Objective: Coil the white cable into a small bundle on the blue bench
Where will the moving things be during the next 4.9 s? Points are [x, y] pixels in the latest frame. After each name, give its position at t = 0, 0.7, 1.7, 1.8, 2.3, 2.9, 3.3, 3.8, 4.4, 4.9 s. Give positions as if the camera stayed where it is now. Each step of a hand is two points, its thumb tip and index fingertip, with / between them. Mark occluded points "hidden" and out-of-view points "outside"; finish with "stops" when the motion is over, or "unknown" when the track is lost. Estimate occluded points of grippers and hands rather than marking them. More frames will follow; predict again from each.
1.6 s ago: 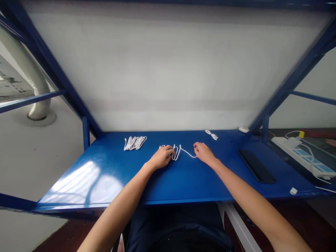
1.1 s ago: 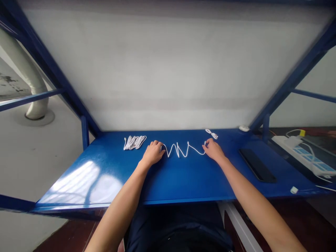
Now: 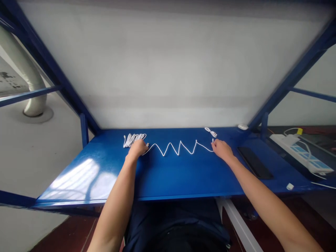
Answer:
left hand: [147, 147]/[146, 149] [136, 153]/[136, 150] [141, 151]/[138, 155] [147, 152]/[144, 155] [172, 152]/[173, 154] [178, 158]/[175, 156] [176, 155]/[176, 153] [179, 153]/[181, 151] [181, 146]/[184, 145] [179, 142]/[180, 144]
right hand: [212, 143]/[214, 146] [226, 144]/[225, 146] [223, 146]/[224, 147] [217, 147]/[218, 148] [178, 151]/[179, 153] [181, 153]/[181, 157] [181, 144]/[183, 145] [181, 141]/[181, 146] [183, 139]/[185, 148] [181, 141]/[184, 150]

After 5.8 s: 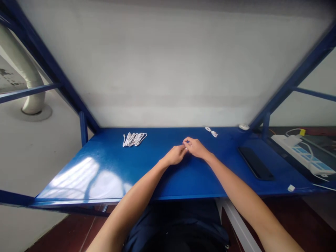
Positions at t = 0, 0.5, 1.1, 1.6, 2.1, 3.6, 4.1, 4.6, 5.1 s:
white cable: [185, 146] [189, 150] [188, 147] [190, 144] [188, 142] [183, 139] [186, 142] stops
left hand: [188, 149]/[188, 154] [187, 154]/[185, 155] [188, 150]/[186, 154] [189, 147]/[190, 150] [186, 145]/[187, 147] [181, 142]/[182, 142] [182, 147]/[183, 146] [183, 150]/[183, 150] [183, 145]/[183, 152]
right hand: [185, 143]/[183, 145] [220, 130]/[219, 131] [229, 130]/[227, 130] [188, 146]/[186, 144] [188, 144]/[186, 143] [183, 145]/[183, 147] [184, 145]/[186, 148] [184, 146]/[187, 150] [184, 147]/[185, 151]

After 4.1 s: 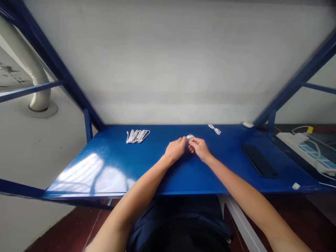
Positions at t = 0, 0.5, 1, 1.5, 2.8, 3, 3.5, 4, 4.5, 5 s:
left hand: [185, 144]/[186, 143] [186, 147]/[186, 147] [186, 142]/[186, 149] [184, 141]/[184, 145] [187, 139]/[185, 145] [186, 137]/[186, 143] [187, 139]/[188, 141] [186, 139]/[187, 144] [184, 146]/[185, 143] [181, 142]/[182, 142]

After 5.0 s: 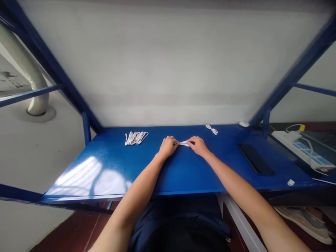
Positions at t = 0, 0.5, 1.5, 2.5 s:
left hand: [179, 143]/[180, 143] [180, 151]/[173, 136] unknown
right hand: [187, 141]/[185, 142] [188, 148]/[191, 134] unknown

